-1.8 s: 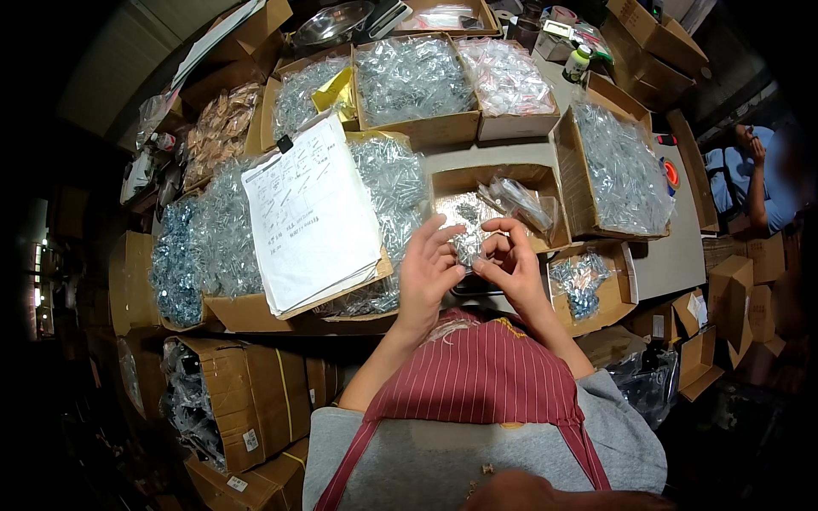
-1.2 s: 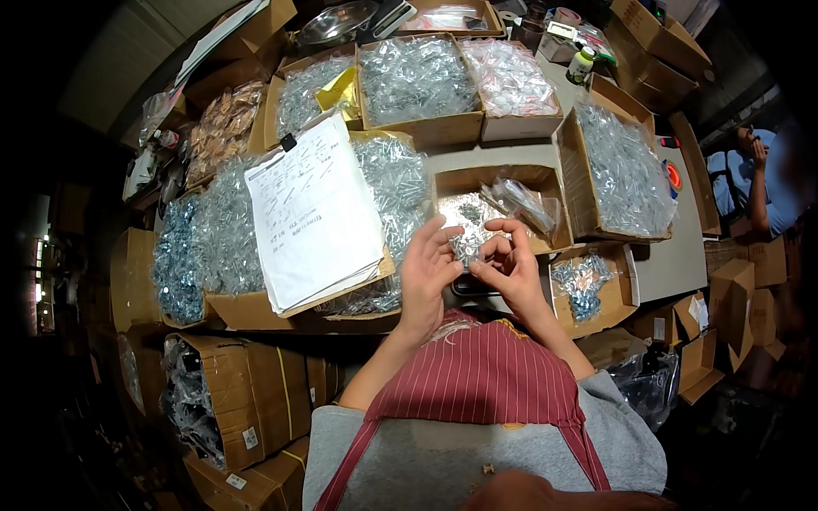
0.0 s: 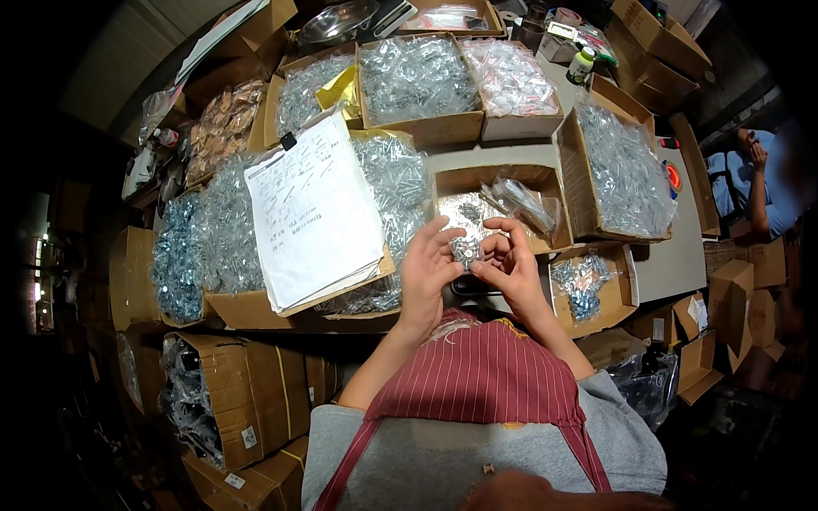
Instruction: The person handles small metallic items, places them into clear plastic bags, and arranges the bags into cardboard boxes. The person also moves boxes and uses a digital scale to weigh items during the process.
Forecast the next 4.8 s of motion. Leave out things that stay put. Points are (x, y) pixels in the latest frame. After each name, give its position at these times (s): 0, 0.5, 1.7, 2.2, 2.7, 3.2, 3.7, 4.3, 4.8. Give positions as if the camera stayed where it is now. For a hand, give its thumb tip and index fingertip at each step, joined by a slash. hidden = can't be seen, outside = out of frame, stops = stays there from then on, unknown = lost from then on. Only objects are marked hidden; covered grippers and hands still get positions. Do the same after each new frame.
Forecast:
small clear bag of metal parts: (468, 250) (468, 249) (472, 262) (472, 265) (475, 267) (473, 267) (494, 245) (562, 243) hidden
left hand: (461, 268)/(447, 219) (461, 265)/(447, 219) (468, 273)/(453, 221) (470, 274)/(452, 219) (472, 275)/(452, 219) (471, 275)/(452, 218) (461, 267)/(445, 222) (456, 259)/(454, 229) (460, 269)/(462, 242)
right hand: (475, 267)/(487, 225) (477, 261)/(487, 224) (484, 253)/(491, 223) (479, 253)/(486, 223) (482, 254)/(492, 222) (475, 259)/(490, 222) (502, 249)/(507, 220) (558, 224)/(558, 212) (486, 224)/(478, 197)

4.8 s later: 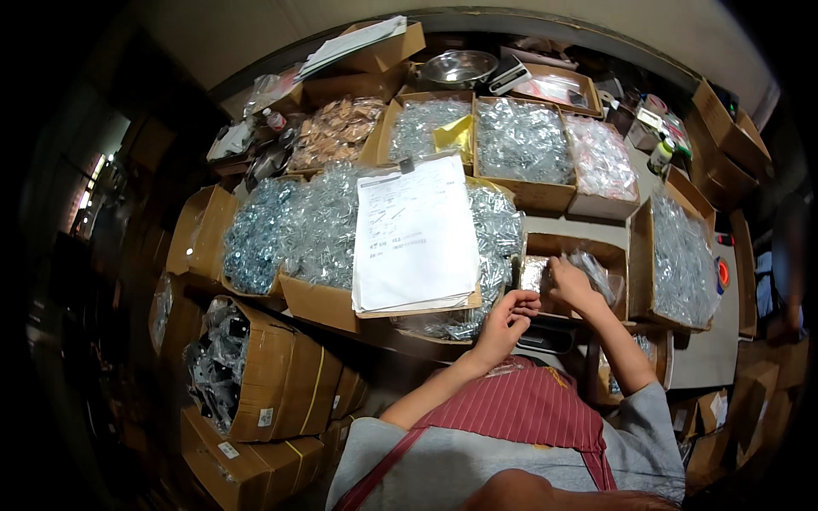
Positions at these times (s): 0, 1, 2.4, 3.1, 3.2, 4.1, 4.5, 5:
small clear bag of metal parts: (544, 277) (549, 290) (552, 306) (545, 303) stops
left hand: (528, 320)/(536, 298) (536, 300)/(535, 283) (541, 321)/(540, 292) (537, 330)/(534, 286) stops
right hand: (555, 288)/(554, 263) (576, 287)/(575, 277) (558, 323)/(568, 297) (553, 331)/(565, 296) (552, 333)/(564, 296) stops

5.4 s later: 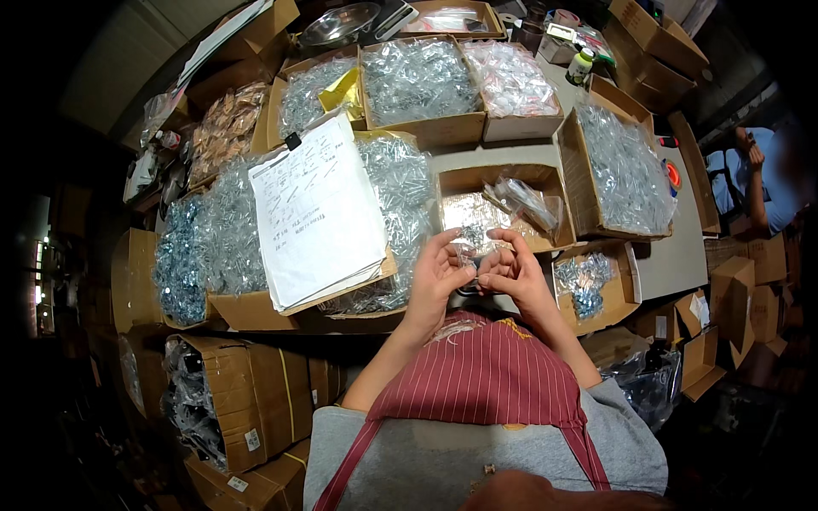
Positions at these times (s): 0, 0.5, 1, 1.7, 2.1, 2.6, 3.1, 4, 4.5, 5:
small clear bag of metal parts: (474, 247) (473, 247) (480, 252) (479, 259) (477, 260) (478, 260) (480, 260) (482, 260) (487, 267) (487, 268)
left hand: (471, 273)/(458, 232) (464, 263)/(459, 233) (470, 266)/(465, 246) (472, 267)/(471, 265) (470, 266)/(469, 265) (472, 270)/(471, 266) (473, 268)/(474, 263) (476, 268)/(471, 270) stops

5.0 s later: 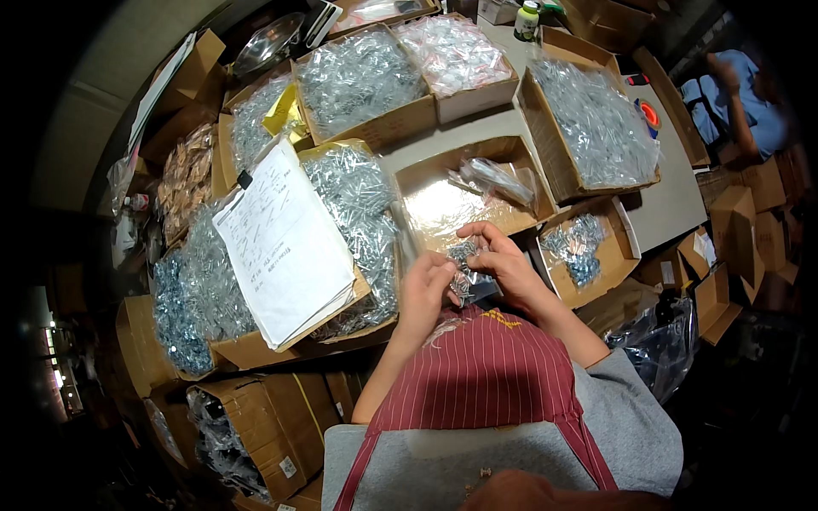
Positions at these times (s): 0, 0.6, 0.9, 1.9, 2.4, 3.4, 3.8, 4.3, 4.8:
right hand: (472, 262)/(460, 235) (469, 266)/(462, 233) (467, 271)/(463, 234) (468, 258)/(470, 228) (464, 265)/(466, 228) (464, 253)/(465, 248) (465, 257)/(464, 252) (469, 249)/(468, 250) (471, 250)/(473, 258)

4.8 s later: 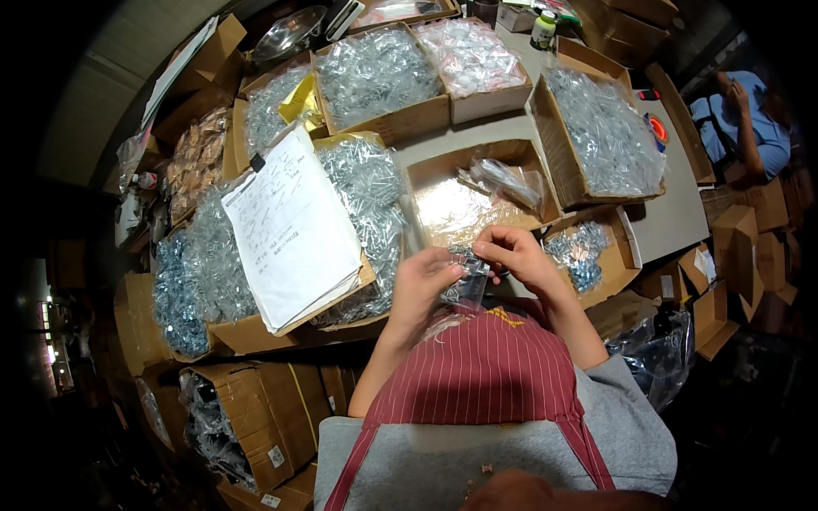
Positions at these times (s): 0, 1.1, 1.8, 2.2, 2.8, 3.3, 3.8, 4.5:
right hand: (477, 247)/(478, 255) (484, 260)/(477, 261) (487, 261)/(483, 262) (487, 267)/(483, 269) (488, 268)/(493, 270) (489, 268)/(494, 272) (489, 266)/(484, 270) (490, 261)/(482, 269)

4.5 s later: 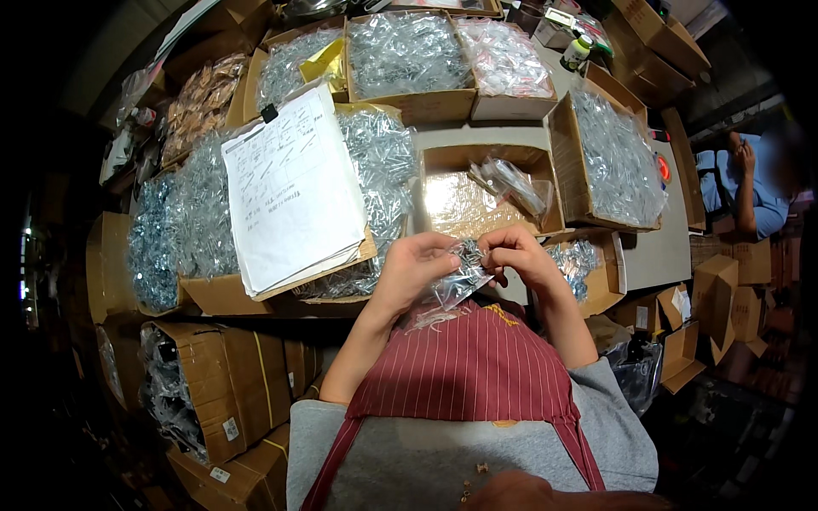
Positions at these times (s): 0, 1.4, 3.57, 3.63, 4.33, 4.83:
right hand: (492, 258)/(482, 265) (486, 258)/(484, 266) (472, 265)/(471, 268) stops

